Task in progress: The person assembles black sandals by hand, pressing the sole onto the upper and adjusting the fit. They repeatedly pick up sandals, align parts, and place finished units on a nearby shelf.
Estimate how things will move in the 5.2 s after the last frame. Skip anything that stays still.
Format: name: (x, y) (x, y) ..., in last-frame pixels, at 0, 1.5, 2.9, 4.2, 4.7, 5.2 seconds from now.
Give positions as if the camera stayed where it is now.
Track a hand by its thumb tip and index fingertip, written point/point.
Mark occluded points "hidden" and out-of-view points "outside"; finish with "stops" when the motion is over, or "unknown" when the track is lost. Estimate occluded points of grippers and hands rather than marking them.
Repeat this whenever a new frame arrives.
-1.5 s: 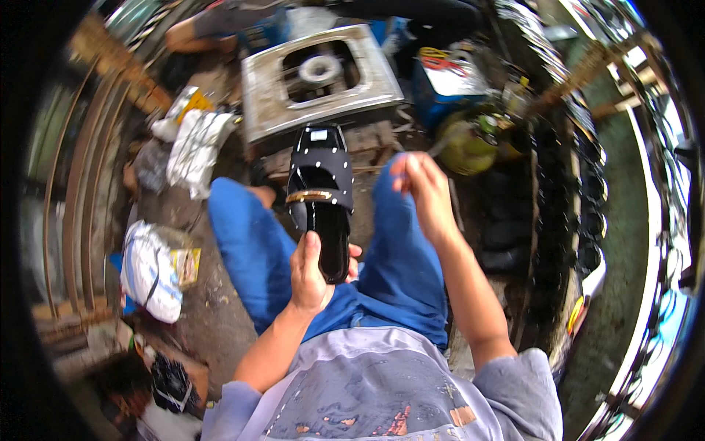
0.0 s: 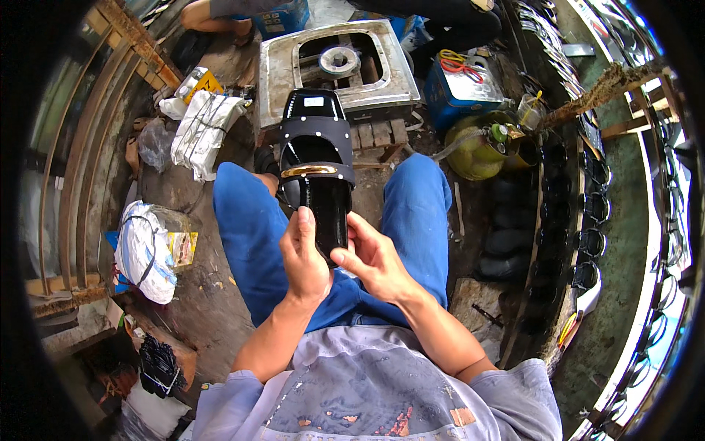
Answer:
black studded sandal with gold buckle: (317, 176) (342, 160) (359, 241) (346, 234) (341, 238) (343, 239)
left hand: (298, 209)/(332, 213) (332, 188)/(344, 190) (329, 255)/(333, 243) (333, 235)/(347, 217) (314, 241)/(328, 230) (312, 248)/(321, 241)
right hand: (331, 258)/(332, 211) (342, 184)/(339, 179) (420, 211)/(414, 196) (390, 228)/(384, 215) (372, 234)/(373, 222) (374, 240)/(375, 227)

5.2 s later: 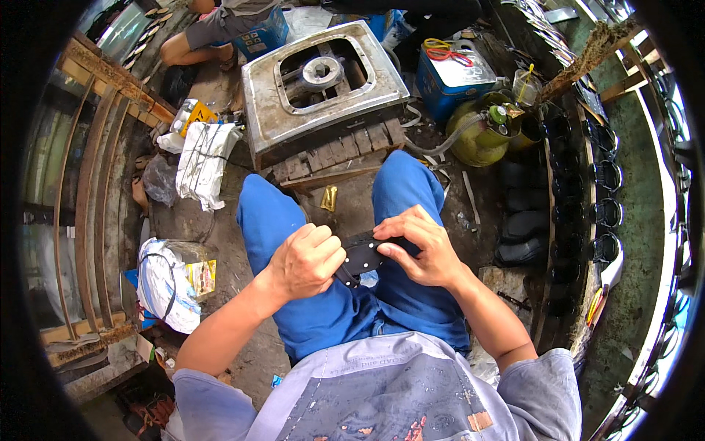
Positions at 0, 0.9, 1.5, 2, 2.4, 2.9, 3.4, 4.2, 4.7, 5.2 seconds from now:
black studded sandal with gold buckle: (352, 252) (339, 254) (333, 254) (321, 248) (306, 251) (339, 264) (347, 255) (376, 258) (379, 254) (368, 259)
left hand: (324, 264)/(331, 257) (310, 268)/(313, 255) (304, 264)/(303, 252) (290, 268)/(285, 251) (260, 271)/(259, 239) (327, 278)/(306, 228) (360, 256)/(349, 234) (381, 265)/(374, 252) (370, 272)/(365, 251) (366, 270)/(361, 258)
right hand: (383, 249)/(382, 236) (382, 248)/(383, 235) (383, 247)/(382, 233) (312, 259)/(301, 237) (311, 256)/(317, 217) (353, 257)/(337, 219) (401, 224)/(375, 202) (399, 258)/(392, 243) (397, 252)/(406, 224) (378, 264)/(374, 254)

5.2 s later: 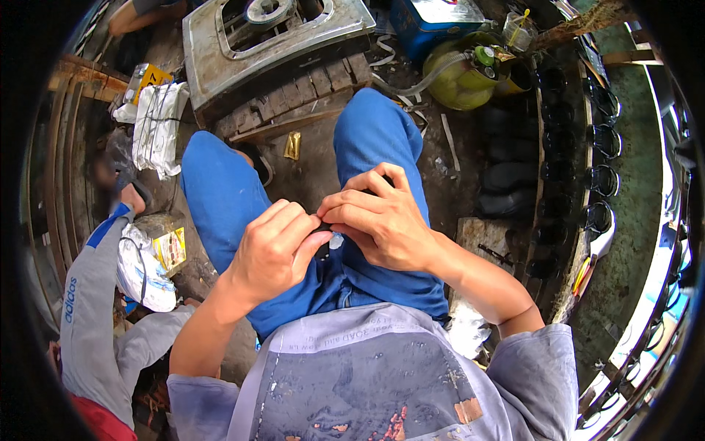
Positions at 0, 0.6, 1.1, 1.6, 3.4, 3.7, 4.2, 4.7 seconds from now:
black studded sandal with gold buckle: (325, 226) (333, 229) (314, 233) (303, 241) (205, 249) (163, 302) (168, 305) (190, 264)
left hand: (323, 239)/(315, 226) (319, 249)/(312, 230) (297, 251)/(285, 241) (277, 261)/(266, 250) (203, 238)/(140, 212) (168, 269)/(93, 265) (172, 269)/(88, 267) (184, 271)/(134, 228)
right hand: (338, 231)/(331, 221) (360, 229)/(348, 214) (355, 219)/(341, 216) (358, 214)/(347, 211) (247, 228)/(223, 190) (156, 287)/(143, 271) (156, 301)/(140, 293) (241, 187)/(230, 169)

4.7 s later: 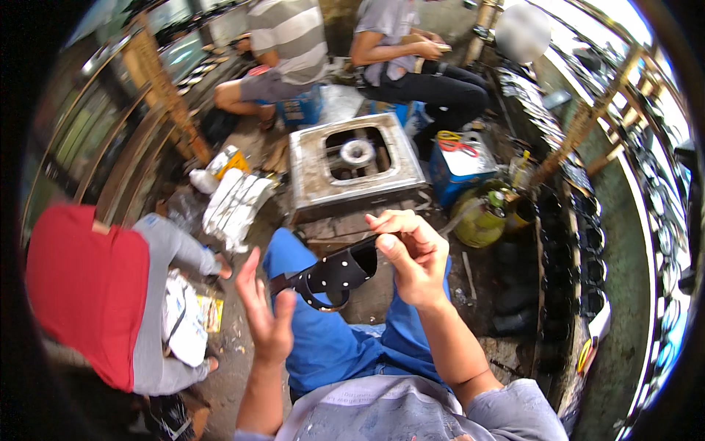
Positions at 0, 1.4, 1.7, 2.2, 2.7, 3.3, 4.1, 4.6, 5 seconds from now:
black studded sandal with gold buckle: (326, 276) (367, 280) (375, 281) (378, 279) (420, 292) (412, 252) (425, 243) (417, 236) (397, 261)
left hand: (300, 289)/(263, 253) (324, 291)/(306, 275) (336, 295)/(324, 279) (336, 303)/(328, 281) (386, 320)/(385, 307) (407, 272)/(406, 278) (416, 291)/(409, 280) (391, 278)/(395, 263) (396, 329)/(394, 302)
right hand: (373, 244)/(373, 234) (424, 269)/(419, 259) (431, 266)/(429, 259) (447, 259)/(443, 250) (450, 248)/(450, 234) (409, 269)/(406, 265) (426, 251)/(421, 256) (419, 253)/(421, 239) (395, 270)/(403, 267)

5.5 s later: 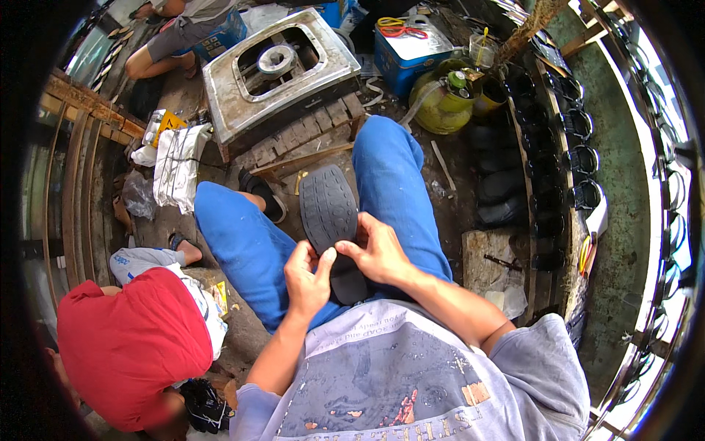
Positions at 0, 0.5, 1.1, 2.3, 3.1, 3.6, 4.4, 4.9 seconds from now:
black studded sandal with gold buckle: (335, 232) (326, 234) (325, 236) (391, 217) (389, 207) (363, 200) (372, 193) (364, 184)
left hand: (331, 248)/(328, 244) (305, 228)/(308, 222) (297, 209)/(300, 208) (383, 234)/(378, 252) (351, 251)/(345, 235) (319, 244)/(300, 222) (313, 235)/(306, 203) (290, 215)/(329, 226)
right hand: (338, 243)/(350, 232) (330, 227)/(337, 214) (319, 202)/(323, 196) (414, 150)/(403, 145) (425, 151)/(413, 137) (429, 163)/(419, 145) (445, 145)/(433, 123) (430, 145)/(423, 123)

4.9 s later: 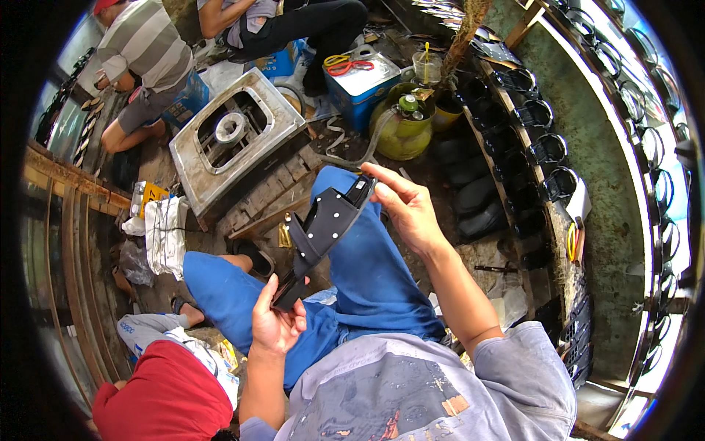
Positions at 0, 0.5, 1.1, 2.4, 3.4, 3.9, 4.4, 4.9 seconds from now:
black studded sandal with gold buckle: (323, 237) (241, 274) (253, 301) (284, 281) (448, 226) (533, 306) (528, 301) hidden
left hand: (265, 275)/(303, 279) (240, 291)/(202, 267) (257, 299)/(237, 281) (236, 329)/(231, 304) (265, 239)/(279, 227) (265, 233)/(277, 232) (266, 236)/(278, 234) (261, 232)/(275, 230)
right hand: (376, 188)/(367, 166) (358, 208)/(351, 187) (257, 314)/(235, 291) (352, 223)/(335, 193) (469, 257)/(462, 252) (530, 306)/(529, 305) (525, 306)/(513, 305) (532, 311)/(519, 318)

